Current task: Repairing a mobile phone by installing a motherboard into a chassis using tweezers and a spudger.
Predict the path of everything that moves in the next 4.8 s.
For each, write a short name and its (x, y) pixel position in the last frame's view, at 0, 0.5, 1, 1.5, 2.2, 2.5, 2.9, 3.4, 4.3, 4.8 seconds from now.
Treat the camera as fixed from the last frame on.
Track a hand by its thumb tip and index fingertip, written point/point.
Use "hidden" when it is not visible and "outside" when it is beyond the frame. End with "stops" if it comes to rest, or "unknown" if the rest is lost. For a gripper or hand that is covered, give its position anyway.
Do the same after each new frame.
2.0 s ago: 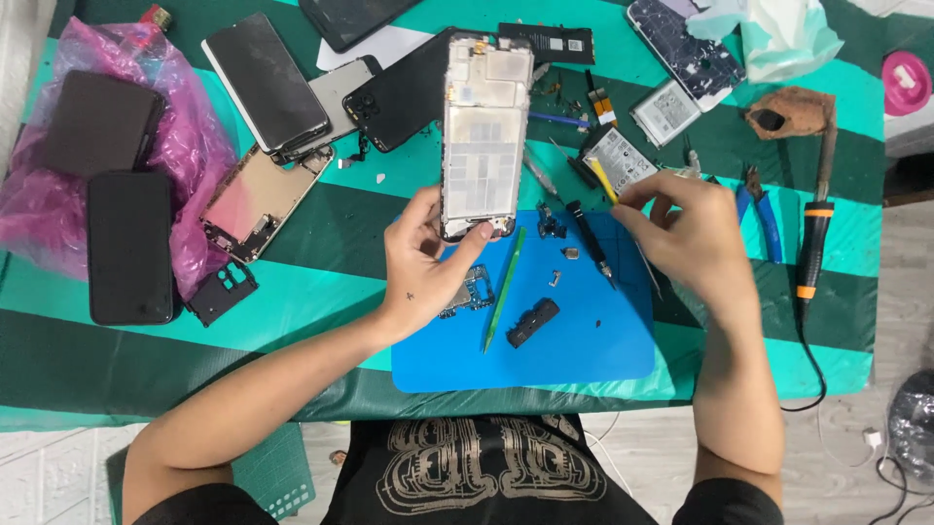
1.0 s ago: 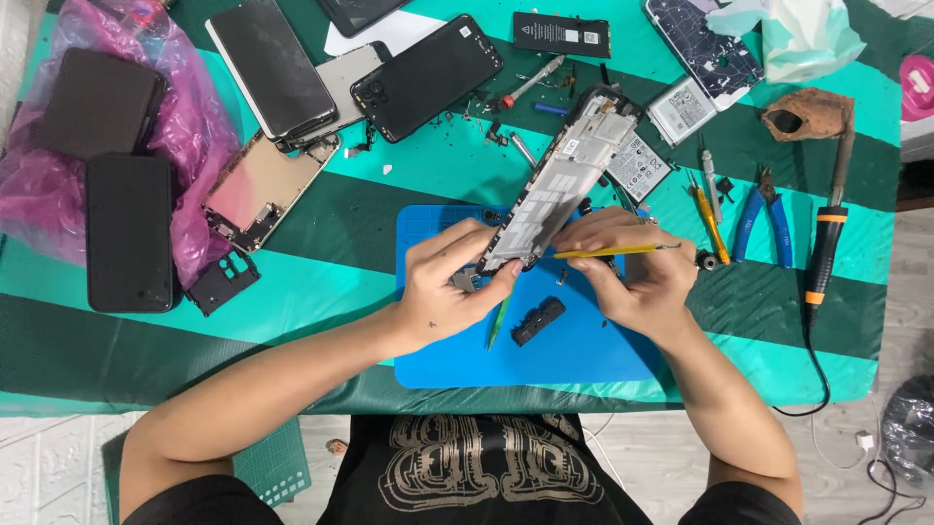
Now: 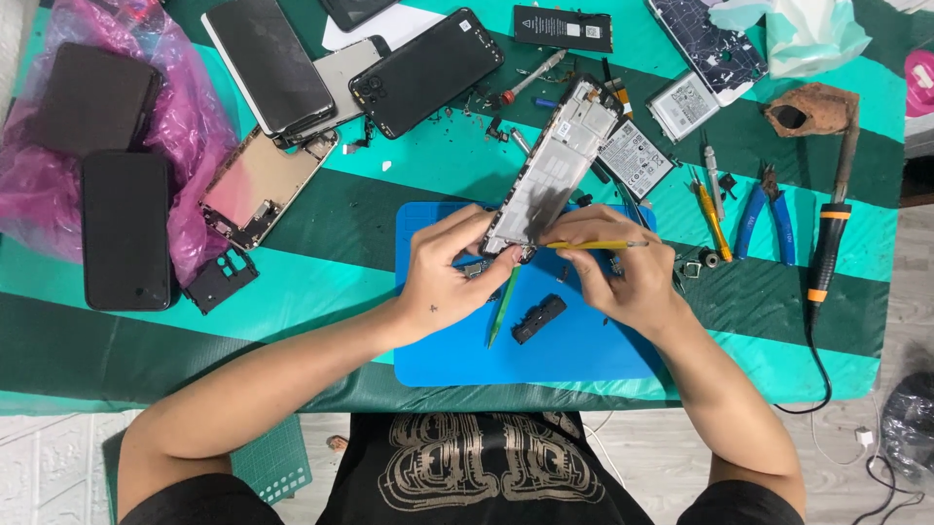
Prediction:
silver and black phone chassis: (552, 172) (545, 167) (534, 185) (521, 197) (529, 192) stops
yellow-handled craft knife: (591, 245) (577, 233) (563, 228) (567, 221) (567, 213) (572, 203) (565, 210) (557, 216) (568, 226) (569, 228)
left hand: (512, 245)/(519, 226) (514, 243)/(522, 221) (517, 246)/(519, 209) (518, 335)/(512, 348) (518, 271)/(505, 280) (489, 241)/(487, 241) (509, 257)/(497, 220) (499, 243)/(501, 205) stops
right hand: (556, 240)/(565, 238) (542, 231)/(545, 223) (530, 242)/(534, 220) (530, 244)/(540, 220) (537, 240)/(547, 216) (543, 231)/(555, 207) (543, 246)/(546, 212) (538, 251)/(544, 232) (541, 260)/(537, 240) (541, 262)/(544, 243)

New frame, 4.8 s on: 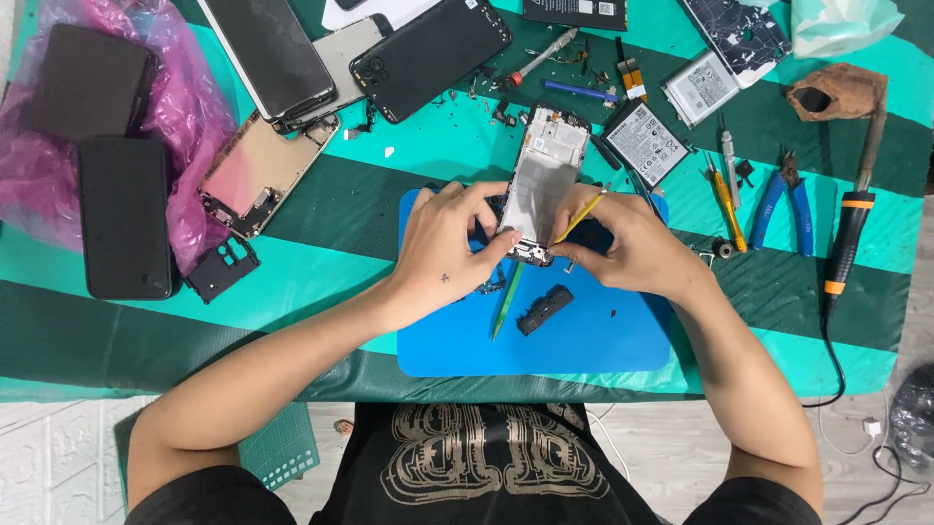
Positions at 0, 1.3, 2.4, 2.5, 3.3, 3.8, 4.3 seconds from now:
silver and black phone chassis: (543, 185) (505, 113) (469, 182) (468, 190) (465, 205) (455, 199) (467, 239)
yellow-handled craft knife: (579, 217) (669, 246) (639, 310) (639, 310) (634, 315) (662, 247) (662, 259)
left hand: (512, 234)/(510, 190) (492, 195)/(477, 153) (530, 264)/(521, 210) (539, 275)/(528, 222) (539, 298)/(535, 251) (532, 269)/(522, 221) (526, 289)/(535, 257)
right hand: (549, 252)/(553, 232) (589, 228)/(596, 234) (581, 249)/(583, 268) (579, 250)/(581, 261) (587, 255)/(586, 271) (567, 242)/(565, 251) (575, 236)/(571, 227)

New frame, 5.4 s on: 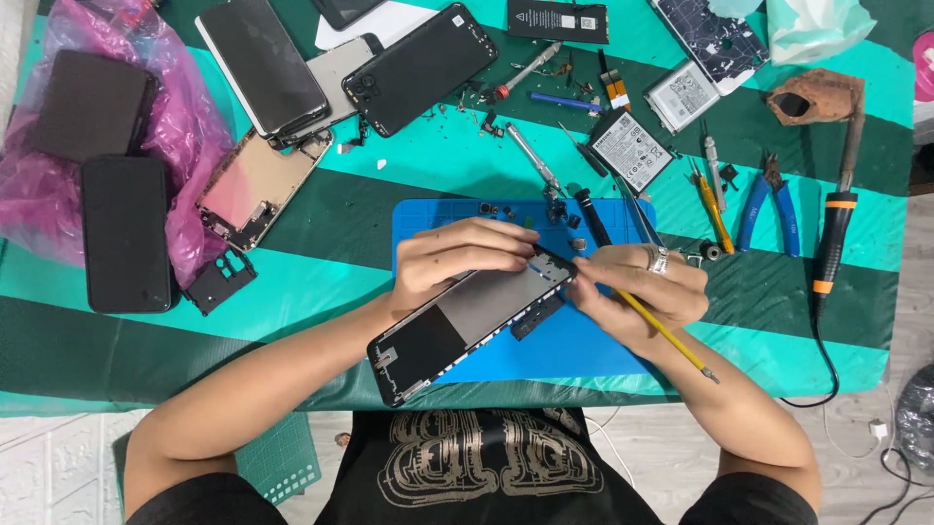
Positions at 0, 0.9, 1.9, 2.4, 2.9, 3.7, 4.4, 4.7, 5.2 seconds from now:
silver and black phone chassis: (467, 322) (462, 317) (448, 297) (450, 304) (499, 292) (535, 232) (507, 225) (507, 232) (511, 239)
yellow-handled craft knife: (660, 328) (644, 354) (631, 359) (633, 357) (635, 287) (595, 367) (609, 342) (609, 342) (614, 348)
left hand: (508, 276)/(529, 269) (489, 331)/(519, 279) (485, 307)/(522, 284) (494, 307)/(524, 283) (491, 227)/(518, 220) (537, 304)/(515, 208) (539, 292)/(519, 219) (542, 291)/(517, 212) (541, 299)/(515, 209)
right hand: (566, 264)/(573, 263) (558, 303)/(575, 312) (554, 309)/(561, 315) (561, 305)/(566, 309) (548, 272)/(564, 280) (540, 292)/(537, 278) (535, 294)/(534, 293) (536, 296)/(534, 292) (538, 298)/(538, 298)

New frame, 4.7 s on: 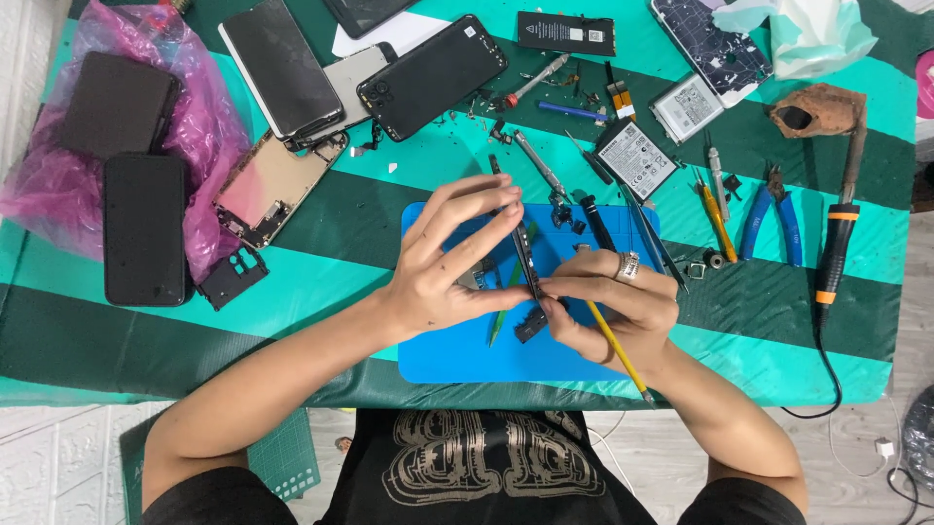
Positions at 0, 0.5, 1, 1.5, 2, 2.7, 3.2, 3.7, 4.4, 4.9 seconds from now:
silver and black phone chassis: (515, 232) (518, 239) (518, 222) (516, 217) (512, 217) (507, 218) (512, 219) (532, 220) (553, 170) (555, 171)
yellow-handled craft knife: (613, 341) (617, 348) (614, 351) (611, 350) (608, 344) (611, 345) (611, 349) (635, 312) (720, 268) (695, 236)
left hand: (547, 291)/(526, 212) (547, 298)/(523, 209) (547, 297)/(527, 229) (540, 290)/(528, 240) (541, 289)/(526, 239) (542, 290)/(526, 236) (544, 292)/(531, 242) (516, 297)/(467, 178) (452, 196)/(441, 133) (458, 210)/(462, 153)
right hand: (541, 296)/(540, 291) (543, 297)/(544, 297) (545, 304)/(543, 299) (543, 302)/(540, 296) (542, 299)/(537, 295) (545, 299)/(542, 296) (545, 301)/(542, 298) (585, 244)/(591, 225) (648, 208)/(635, 207) (638, 179)/(621, 182)

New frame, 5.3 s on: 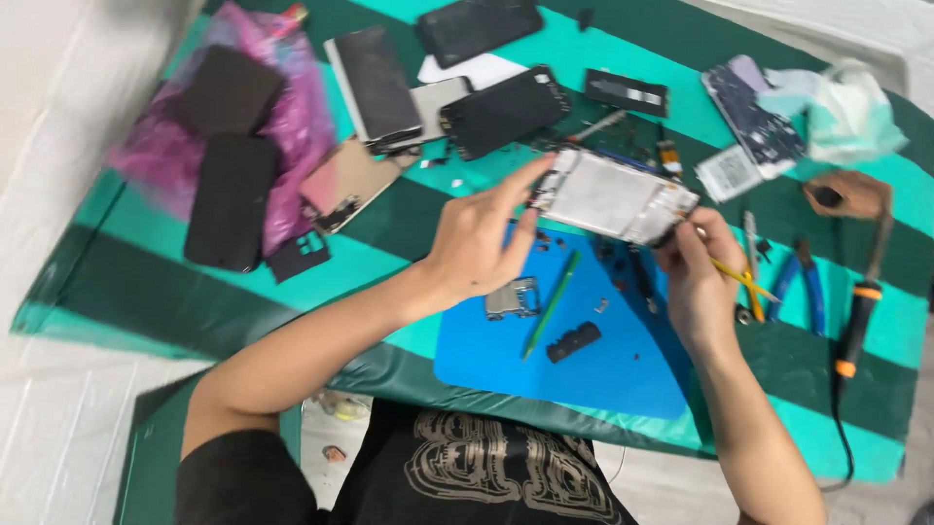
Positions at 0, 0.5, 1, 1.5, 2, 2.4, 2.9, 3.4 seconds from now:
silver and black phone chassis: (613, 197) (626, 212) (540, 196) (536, 214) (519, 198) (492, 160) (507, 172) (485, 172)
yellow-handled craft knife: (734, 274) (743, 299) (689, 238) (689, 237) (679, 234) (621, 255) (599, 257) (604, 248)
left hand: (523, 212)/(544, 161) (557, 230)/(569, 162) (489, 227)/(469, 150) (501, 240)/(510, 180) (516, 251)/(489, 171) (500, 234)/(456, 152) (510, 264)/(468, 159) (516, 253)/(468, 187)
right hand: (685, 227)/(678, 224) (692, 242)/(687, 241) (618, 205)/(611, 204) (607, 208)/(598, 204) (634, 198)/(593, 205) (620, 211)/(556, 217) (547, 254)/(548, 236) (550, 252)/(545, 241)

